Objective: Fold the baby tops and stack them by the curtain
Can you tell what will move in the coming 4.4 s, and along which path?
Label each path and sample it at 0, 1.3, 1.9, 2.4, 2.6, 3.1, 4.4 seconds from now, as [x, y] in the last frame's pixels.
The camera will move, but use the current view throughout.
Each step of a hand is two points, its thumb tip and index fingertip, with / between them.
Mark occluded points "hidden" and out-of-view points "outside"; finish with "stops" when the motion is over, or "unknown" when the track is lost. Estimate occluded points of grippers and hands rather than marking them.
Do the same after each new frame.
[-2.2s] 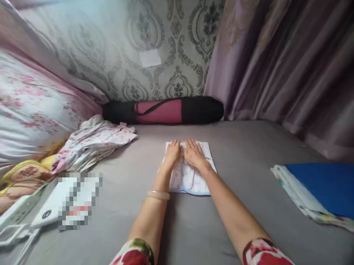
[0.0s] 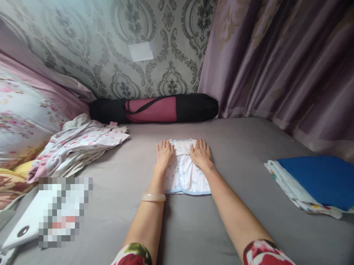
white baby top with blue trim: [184, 166] [184, 166] [186, 169] [185, 169] [184, 167] [185, 153] [187, 150]
left hand: [173, 146]/[168, 141] [175, 154]/[173, 150] [163, 184]/[155, 170] [155, 189]/[163, 180] [158, 178]/[161, 175] [160, 148]/[161, 151] [165, 142]/[164, 141]
right hand: [192, 145]/[198, 140] [202, 157]/[200, 147] [210, 184]/[209, 175] [211, 186]/[207, 182] [208, 177]/[207, 176] [206, 146]/[204, 147] [206, 141]/[208, 142]

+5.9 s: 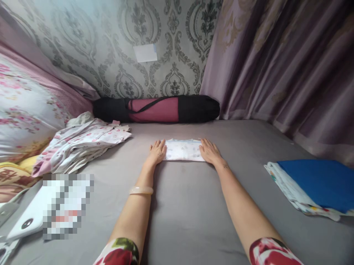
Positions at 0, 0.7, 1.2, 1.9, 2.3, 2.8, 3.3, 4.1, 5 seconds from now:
left hand: [165, 146]/[164, 141] [180, 149]/[180, 142] [181, 150]/[180, 143] [178, 149]/[176, 143] [174, 146]/[172, 141] [172, 146]/[169, 141] unknown
right hand: [201, 146]/[202, 140] [184, 150]/[183, 141] [184, 151]/[183, 143] [189, 150]/[189, 143] [194, 147]/[195, 140] [195, 148]/[197, 140] [198, 147]/[201, 141] [190, 149]/[193, 142] [174, 149]/[177, 141]

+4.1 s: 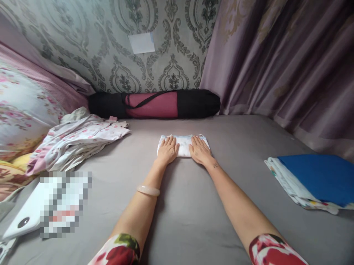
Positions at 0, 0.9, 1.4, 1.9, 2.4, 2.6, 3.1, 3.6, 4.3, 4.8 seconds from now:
white baby top with blue trim: [184, 146] [184, 146] [184, 146] [187, 147] [187, 145] [191, 147] [188, 174] [186, 172] stops
left hand: [178, 145]/[175, 139] [173, 140]/[174, 138] [172, 143]/[172, 137] [171, 140]/[169, 137] [168, 136]/[166, 135] [167, 139]/[165, 137] [156, 191]/[172, 183] [181, 172]/[183, 160] [183, 170]/[182, 159] [184, 172]/[179, 160]
right hand: [190, 145]/[192, 138] [174, 145]/[176, 137] [190, 140]/[191, 135] [198, 139]/[198, 137] [205, 137]/[203, 136] [213, 140]/[209, 136] [225, 186]/[207, 184] [189, 173]/[186, 158] [187, 172]/[184, 159] [189, 171]/[188, 159]

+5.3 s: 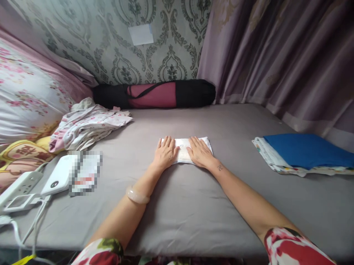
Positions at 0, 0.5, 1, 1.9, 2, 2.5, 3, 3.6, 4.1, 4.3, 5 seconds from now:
white baby top with blue trim: [184, 150] [184, 150] [184, 150] [184, 150] [184, 150] [184, 150] [184, 150] [184, 150] [183, 151] [184, 151] [196, 148]
left hand: [178, 147]/[175, 140] [176, 147]/[173, 139] [171, 146]/[169, 140] [167, 146]/[166, 138] [165, 145]/[164, 137] [153, 138]/[154, 135] [151, 137]/[154, 134] [156, 137]/[158, 134] [163, 144]/[159, 143] [162, 145]/[158, 147] [180, 136]/[176, 138]
right hand: [188, 148]/[190, 139] [190, 146]/[193, 137] [195, 144]/[199, 137] [179, 147]/[180, 138] [178, 148]/[179, 140] [171, 147]/[172, 138] [166, 148]/[169, 139] [158, 151]/[160, 139] [206, 141]/[206, 137] [208, 145]/[209, 152] [215, 149]/[214, 150]

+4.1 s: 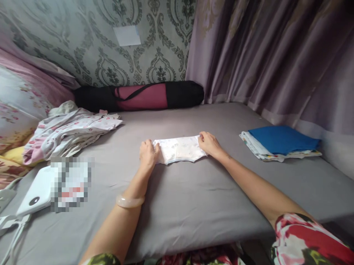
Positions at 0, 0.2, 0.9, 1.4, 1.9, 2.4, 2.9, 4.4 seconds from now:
white baby top with blue trim: [179, 149] [179, 150] [191, 145] [269, 128] [294, 133] [285, 136] [278, 139] [246, 133]
left hand: [157, 145]/[153, 144] [157, 146]/[153, 148] [175, 135]/[171, 137] [246, 125]/[247, 120] [278, 140]/[272, 129] [271, 143]/[263, 135] [275, 144]/[259, 135] [174, 137]/[175, 136]
right hand: [200, 138]/[198, 135] [202, 142]/[203, 148] [208, 145]/[208, 146] [296, 128]/[288, 125] [323, 125]/[316, 121] [316, 131]/[313, 127] [295, 129]/[293, 128] [182, 145]/[183, 138]

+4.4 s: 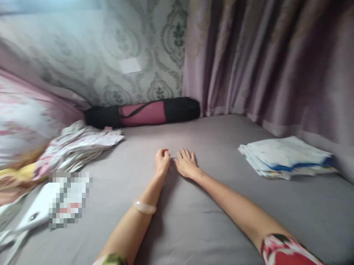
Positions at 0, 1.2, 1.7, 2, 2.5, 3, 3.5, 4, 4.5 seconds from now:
pink patterned baby top: [80, 144] [80, 144] [80, 144] [83, 137] [89, 124] [166, 124] [192, 131] [203, 156] [207, 158]
left hand: [168, 152]/[170, 151] [98, 153]/[96, 151] [60, 158]/[51, 156] unknown
right hand: [175, 160]/[178, 153] [170, 162]/[171, 155] [170, 162]/[171, 155] [170, 162]/[171, 154] [170, 162]/[171, 155] [168, 145]/[170, 142] [174, 140]/[176, 142] [200, 135]/[199, 137] [214, 135]/[212, 136]

